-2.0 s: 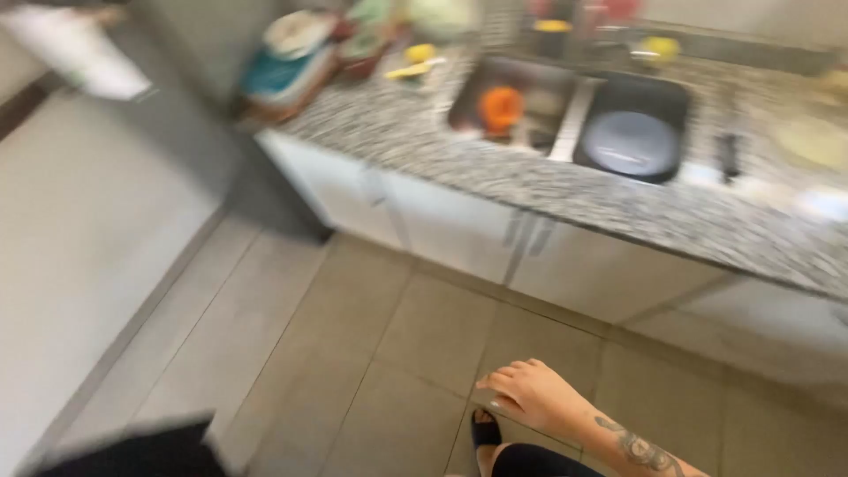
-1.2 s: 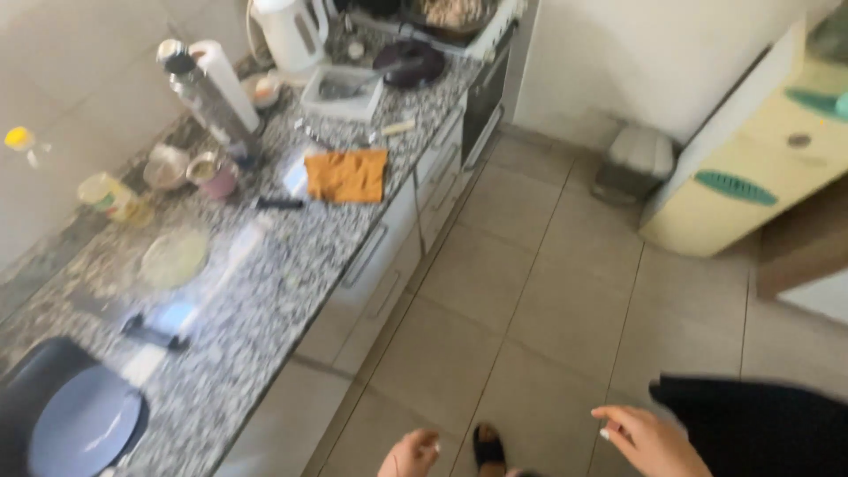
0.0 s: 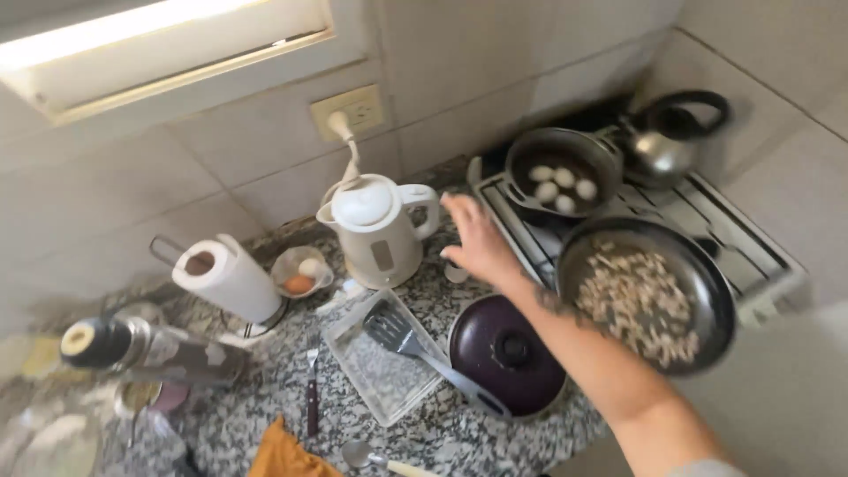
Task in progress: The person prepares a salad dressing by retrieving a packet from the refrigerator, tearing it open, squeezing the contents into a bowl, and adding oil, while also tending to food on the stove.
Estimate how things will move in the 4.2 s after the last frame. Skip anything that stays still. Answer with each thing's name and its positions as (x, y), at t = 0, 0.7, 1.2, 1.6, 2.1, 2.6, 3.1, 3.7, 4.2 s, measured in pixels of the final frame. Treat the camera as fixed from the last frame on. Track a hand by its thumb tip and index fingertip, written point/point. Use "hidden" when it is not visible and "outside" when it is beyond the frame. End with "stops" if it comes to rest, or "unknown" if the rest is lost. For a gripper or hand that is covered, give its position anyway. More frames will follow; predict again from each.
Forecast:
white electric kettle: (376, 236) (370, 238) outside outside outside outside outside outside outside
round white kettle lid: (362, 203) (354, 215) outside outside outside outside hidden hidden hidden
right hand: (444, 253)/(443, 197) (427, 206)/(411, 188) outside outside outside outside outside outside outside

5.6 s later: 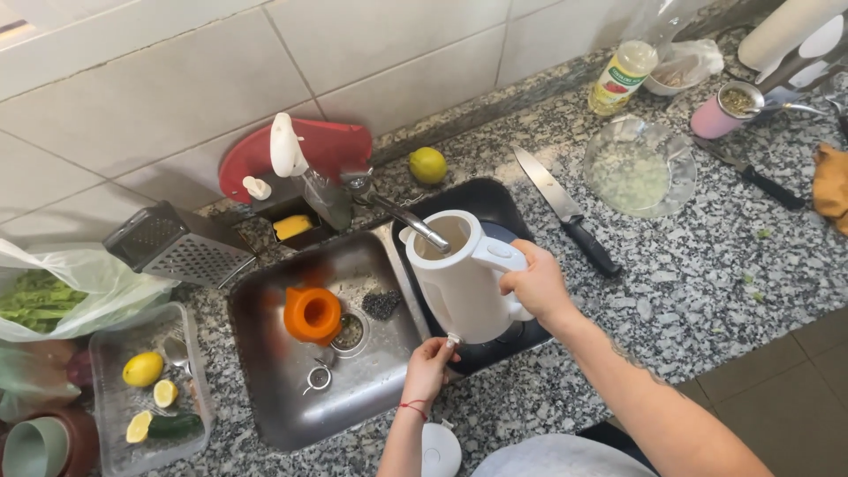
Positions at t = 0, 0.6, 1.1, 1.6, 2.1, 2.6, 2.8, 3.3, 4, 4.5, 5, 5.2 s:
white electric kettle: (462, 278) (463, 276) (469, 275) (470, 281) (468, 283) (465, 289) (463, 289) (461, 292) (459, 293) (465, 288) (578, 319) (671, 332)
round white kettle lid: (436, 452) (436, 452) (436, 452) (436, 452) (436, 452) (436, 452) (436, 452) (436, 452) (436, 452) (436, 452) (453, 452) (465, 445)
chrome faucet handle: (356, 179) (356, 179) (356, 179) (356, 179) (356, 179) (358, 183) (358, 181) (356, 181) (356, 181) (367, 175) (378, 173) (378, 173)
left hand: (450, 340)/(457, 348) (435, 350)/(435, 352) (433, 346)/(431, 347) (435, 348)/(434, 350) (430, 342)/(429, 342) (371, 207)/(361, 166) (372, 210)/(361, 166) (371, 212)/(360, 166) (370, 211)/(360, 167) (376, 215)/(374, 175) (440, 437)/(462, 415) (460, 458)/(447, 397)
right hand: (506, 289)/(513, 273) (509, 288)/(519, 273) (515, 288)/(521, 272) (513, 293)/(514, 276) (510, 295)/(510, 278) (505, 301)/(498, 273) (505, 303)/(497, 275) (505, 307)/(497, 280) (502, 308)/(494, 280) (509, 311)/(502, 282) (654, 349)/(650, 327) (760, 381)/(766, 359)

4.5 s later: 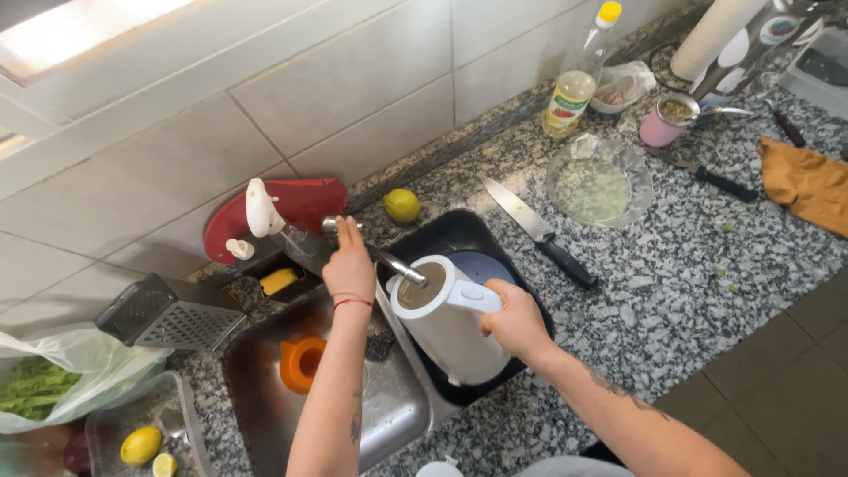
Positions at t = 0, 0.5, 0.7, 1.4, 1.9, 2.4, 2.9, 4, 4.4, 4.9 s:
white electric kettle: (448, 319) (565, 339) (666, 341) outside outside outside outside outside stops
round white kettle lid: (439, 470) outside outside outside outside outside outside outside outside outside
left hand: (354, 262)/(348, 225) (443, 476)/(463, 449) outside/(447, 433) outside outside outside outside outside (817, 23)/(802, 31) outside
right hand: (489, 336)/(480, 309) (627, 354)/(620, 334) (733, 372)/(733, 349) outside outside outside outside outside outside outside

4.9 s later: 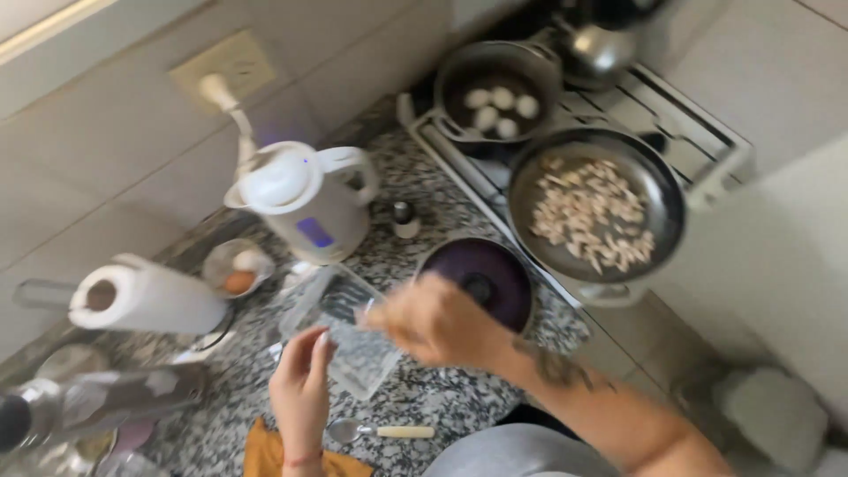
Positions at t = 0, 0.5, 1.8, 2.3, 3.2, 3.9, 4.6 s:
dark slotted spatula: (364, 307) (364, 307) (550, 195) (678, 226) (578, 170) (663, 189) (705, 181)
left hand: (324, 338)/(329, 332) (441, 387)/(443, 382) (688, 379)/(680, 360) (611, 400)/(603, 391) (608, 421)/(602, 410) (608, 426)/(601, 416) (627, 432)/(620, 419)
right hand: (392, 323)/(364, 309) (628, 297)/(628, 294) (672, 281)/(652, 242) (760, 238)/(702, 221) (651, 181)/(610, 178) (733, 202)/(688, 192) (774, 183)/(730, 184)

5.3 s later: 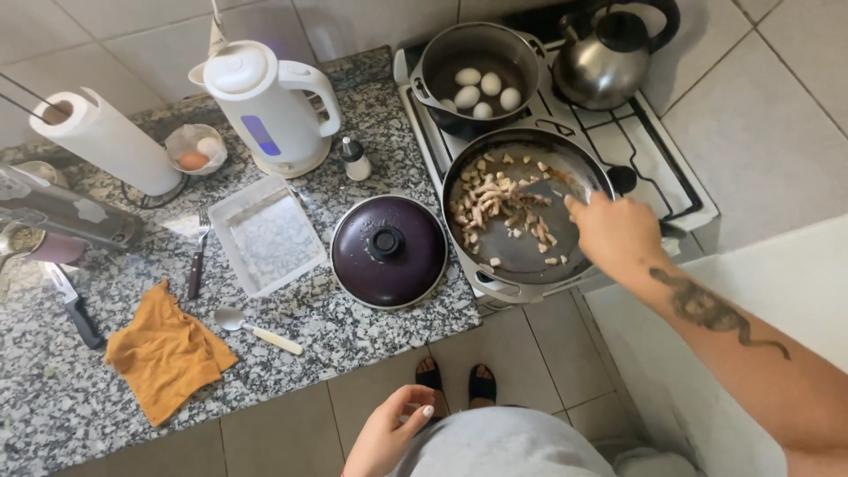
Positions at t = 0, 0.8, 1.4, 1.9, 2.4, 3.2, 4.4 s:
dark slotted spatula: (567, 199) (551, 185) (555, 157) (598, 225) (610, 221) (624, 194) (566, 185)
right hand: (598, 222)/(568, 204) (581, 184)/(555, 188) (571, 187)/(561, 165) (634, 247)/(595, 225) (651, 246)/(607, 223) (687, 199)/(629, 202) (609, 193)/(604, 214)

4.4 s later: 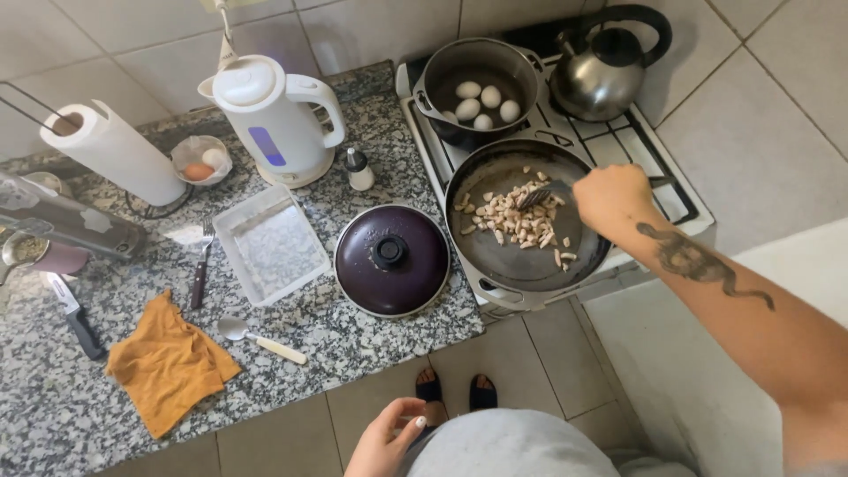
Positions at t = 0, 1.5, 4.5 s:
dark slotted spatula: (567, 193) (598, 190) (239, 318)
left hand: (423, 415)/(427, 409) (428, 407)/(432, 401) outside
right hand: (610, 201)/(606, 221) (622, 204)/(589, 183) (201, 424)/(188, 415)

